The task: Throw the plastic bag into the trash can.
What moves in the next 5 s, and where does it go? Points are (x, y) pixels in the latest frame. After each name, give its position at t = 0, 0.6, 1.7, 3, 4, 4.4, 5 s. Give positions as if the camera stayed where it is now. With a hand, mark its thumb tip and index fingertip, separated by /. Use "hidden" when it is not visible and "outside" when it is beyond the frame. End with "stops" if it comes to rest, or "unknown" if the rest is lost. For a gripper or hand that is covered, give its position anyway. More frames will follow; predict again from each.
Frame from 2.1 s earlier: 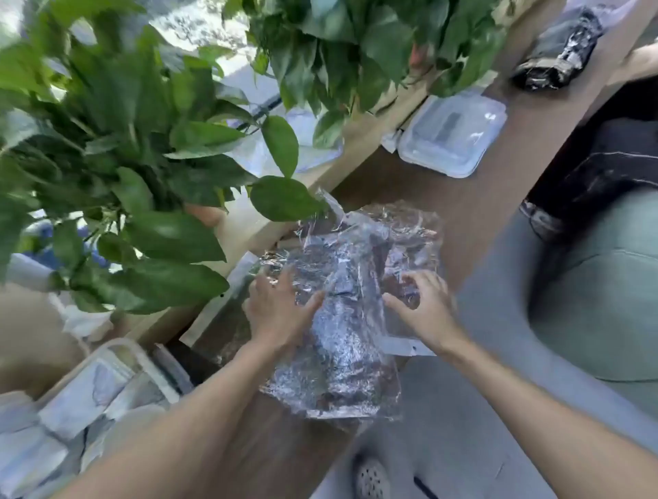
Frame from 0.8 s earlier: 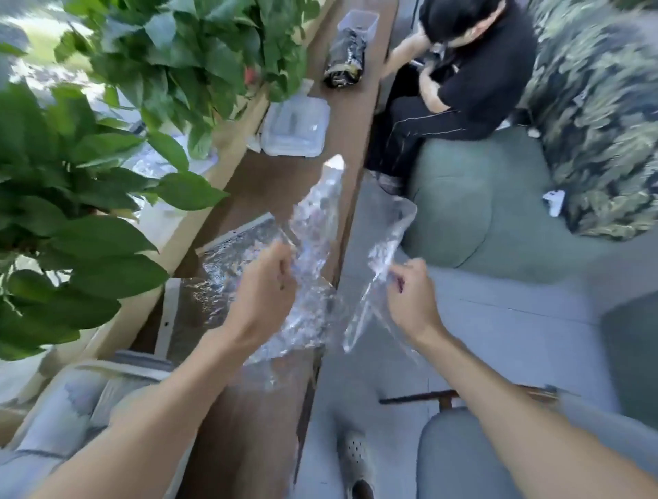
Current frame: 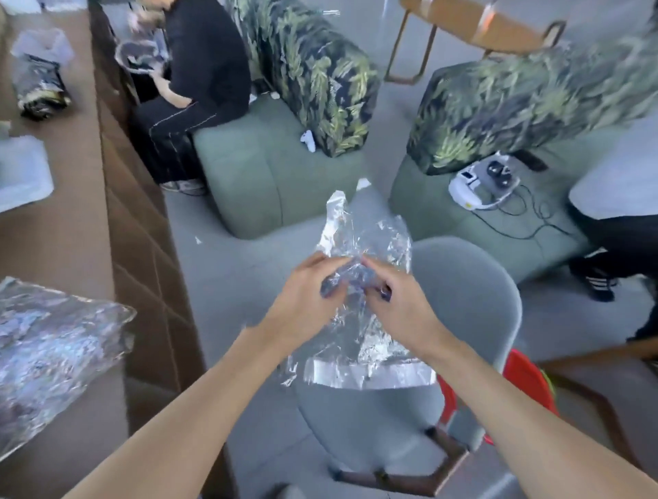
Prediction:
clear plastic bag: (329, 283) (643, 356) (484, 383) (498, 392) stops
clear plastic bag: (378, 309) outside (500, 406) stops
clear plastic bag with white hang strip: (26, 386) (26, 386) (26, 386) (26, 386) (26, 386) (21, 401) (50, 389)
clear plastic bag with white edge: (62, 345) (62, 345) (62, 345) (62, 345) (62, 345) (91, 321) (137, 313)
left hand: (342, 281)/(353, 259) (639, 347)/(626, 326) (488, 390)/(486, 382) (548, 310)/(547, 309) (24, 417)/outside (41, 413)/(1, 410) (43, 391)/(33, 389)
right hand: (370, 287)/(354, 252) (627, 386)/outside (504, 392)/(507, 388) (545, 313)/(535, 298) (37, 368)/(39, 339) (72, 367)/(59, 332) (91, 359)/(65, 332)

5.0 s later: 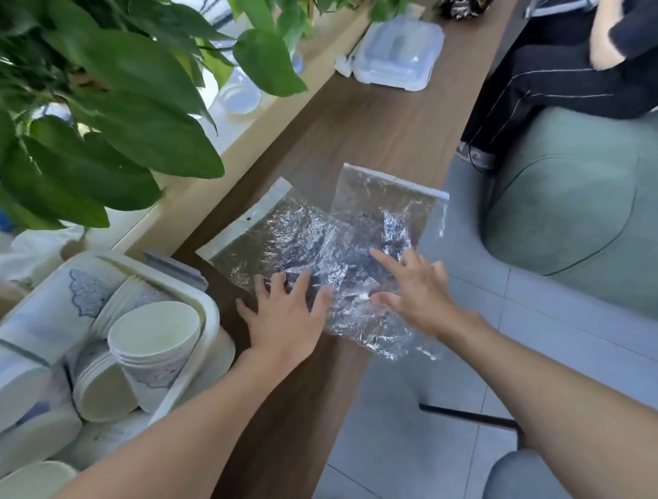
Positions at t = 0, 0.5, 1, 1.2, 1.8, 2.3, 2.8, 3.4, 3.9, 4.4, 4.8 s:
clear plastic bag with white hang strip: (293, 257) (298, 267) (390, 319) (540, 370) hidden hidden outside outside outside outside outside
clear plastic bag with white edge: (382, 252) (390, 272) (453, 314) (591, 365) hidden hidden hidden outside outside outside outside
left hand: (324, 285)/(311, 268) (319, 299)/(309, 296) (393, 307)/(372, 324) (545, 348)/(488, 356) unknown
right hand: (369, 289)/(371, 241) (377, 295)/(389, 244) (469, 304)/(464, 275) (608, 349)/(608, 327) unknown

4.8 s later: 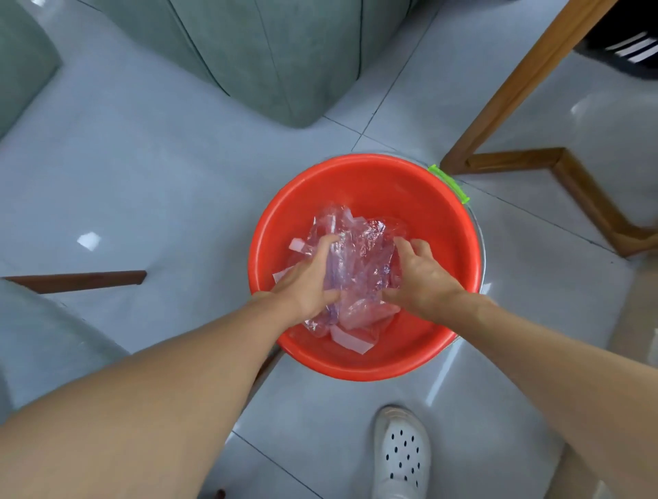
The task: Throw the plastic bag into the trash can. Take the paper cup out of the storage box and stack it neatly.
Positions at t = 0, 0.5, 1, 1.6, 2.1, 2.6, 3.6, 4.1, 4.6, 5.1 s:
clear plastic bag with white hang strip: (331, 268) (314, 285) (314, 285) hidden hidden hidden hidden hidden hidden hidden
clear plastic bag with white edge: (370, 273) (357, 276) (357, 276) hidden hidden hidden hidden hidden hidden hidden

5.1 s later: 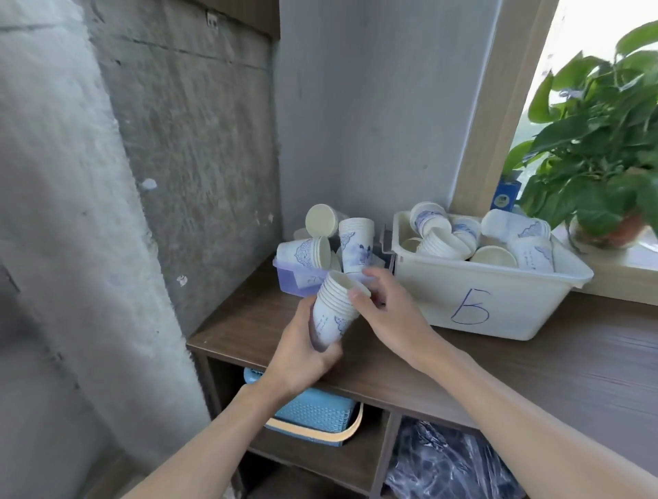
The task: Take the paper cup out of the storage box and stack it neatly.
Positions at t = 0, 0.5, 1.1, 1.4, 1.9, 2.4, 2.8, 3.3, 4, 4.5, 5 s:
stack of blue-patterned paper cups: (332, 314) (286, 297) (289, 296) (291, 297) (293, 296) (294, 293) (294, 292) (295, 296) (293, 286) stops
short stack of paper cups: (304, 254) (302, 253) (304, 240) (322, 236) (299, 272) hidden hidden hidden hidden hidden hidden
short stack of paper cups: (357, 244) (357, 244) (357, 244) (357, 244) (357, 244) (351, 237) (349, 232) (312, 236) (301, 255) hidden hidden
short stack of paper cups: (326, 221) (326, 221) (326, 221) (326, 221) (326, 221) (326, 221) (326, 221) (326, 221) (326, 221) (333, 234) (331, 215)
left hand: (337, 343)/(328, 299) (306, 301)/(275, 258) (306, 305)/(279, 260) (307, 309)/(283, 270) (312, 311)/(282, 266) (310, 310)/(279, 261) (309, 311)/(280, 262) (313, 311)/(285, 269) (311, 306)/(281, 267) (305, 306)/(273, 270) (307, 306)/(280, 273)
right hand: (350, 288)/(358, 267) (309, 260)/(314, 256) (319, 248)/(316, 254) (342, 234)/(338, 235) (308, 270)/(305, 270) (337, 234)/(350, 207) (353, 233)/(349, 218) (322, 233)/(319, 226) (304, 246)/(304, 240) (331, 247)/(334, 224) (323, 221)/(338, 192)

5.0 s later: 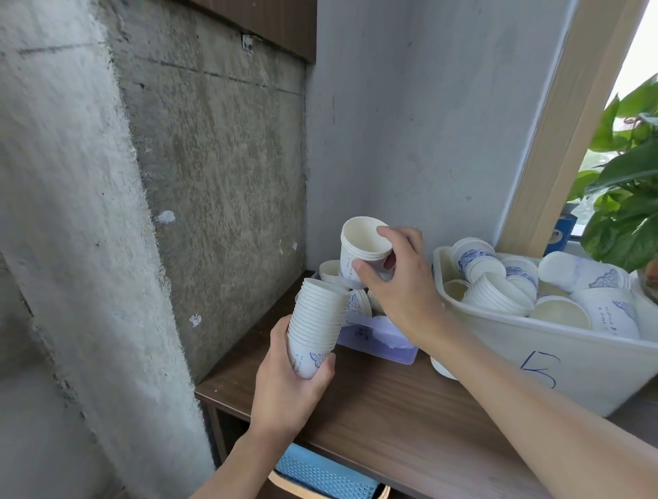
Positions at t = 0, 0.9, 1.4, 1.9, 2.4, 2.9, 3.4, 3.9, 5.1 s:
stack of blue-patterned paper cups: (315, 329) (318, 320) (294, 315) (293, 315) (298, 317) (304, 317) (301, 315) stops
short stack of paper cups: (364, 252) (324, 277) hidden hidden hidden hidden hidden hidden hidden
short stack of paper cups: (330, 272) (333, 274) (334, 274) (337, 272) (342, 239) (321, 262) (310, 268) hidden hidden
short stack of paper cups: (357, 306) (357, 306) (357, 306) (357, 306) (357, 306) (357, 306) (357, 306) (343, 311) (345, 237)
left hand: (333, 359)/(303, 318) (332, 354)/(303, 308) (308, 342)/(274, 308) (308, 342)/(276, 311) (314, 347)/(286, 327) (319, 350)/(289, 324) (317, 351)/(285, 328) (314, 349)/(279, 323) (314, 350)/(283, 328)
right hand: (356, 261)/(374, 228) (332, 282)/(333, 266) (333, 283)/(336, 262) (351, 275)/(343, 273) (365, 228)/(360, 222) (341, 246)/(334, 245) (325, 267)/(319, 264) (351, 302)/(356, 295) (369, 241)/(362, 218)

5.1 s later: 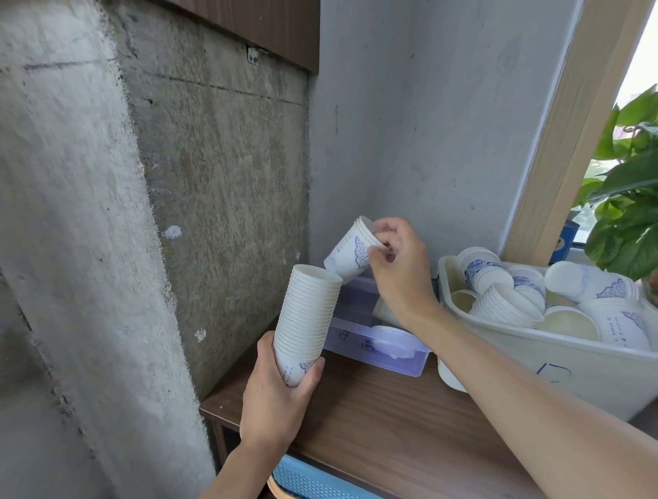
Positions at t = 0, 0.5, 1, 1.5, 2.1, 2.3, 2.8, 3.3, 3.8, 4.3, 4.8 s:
stack of blue-patterned paper cups: (304, 327) (306, 327) (307, 324) (305, 320) (317, 260) (311, 264) (330, 280) (329, 286) (329, 286) (336, 289) (322, 282)
short stack of paper cups: (353, 250) (332, 256) (319, 272) hidden hidden hidden hidden hidden hidden hidden hidden
translucent purple plastic box: (372, 331) (372, 331) (372, 331) (367, 327) (350, 357) (350, 355) (350, 354) (350, 353) (349, 351) (352, 366) (352, 366)
left hand: (322, 364)/(290, 342) (322, 363)/(289, 345) (324, 365)/(292, 344) (319, 361)/(285, 339) (331, 306)/(299, 270) (335, 302)/(302, 269) (345, 312)/(313, 271) (336, 317)/(310, 273) (336, 319)/(315, 296) (351, 321)/(327, 290) (337, 301)/(307, 288)
right hand: (376, 253)/(370, 230) (354, 253)/(341, 234) (332, 276)/(311, 266) (376, 337)/(366, 321) (350, 359)/(344, 342) (367, 358)/(364, 347) (370, 356)/(363, 347) (370, 356)/(363, 345) (367, 355)/(362, 345) (326, 270)/(347, 235) (332, 289)/(346, 240)

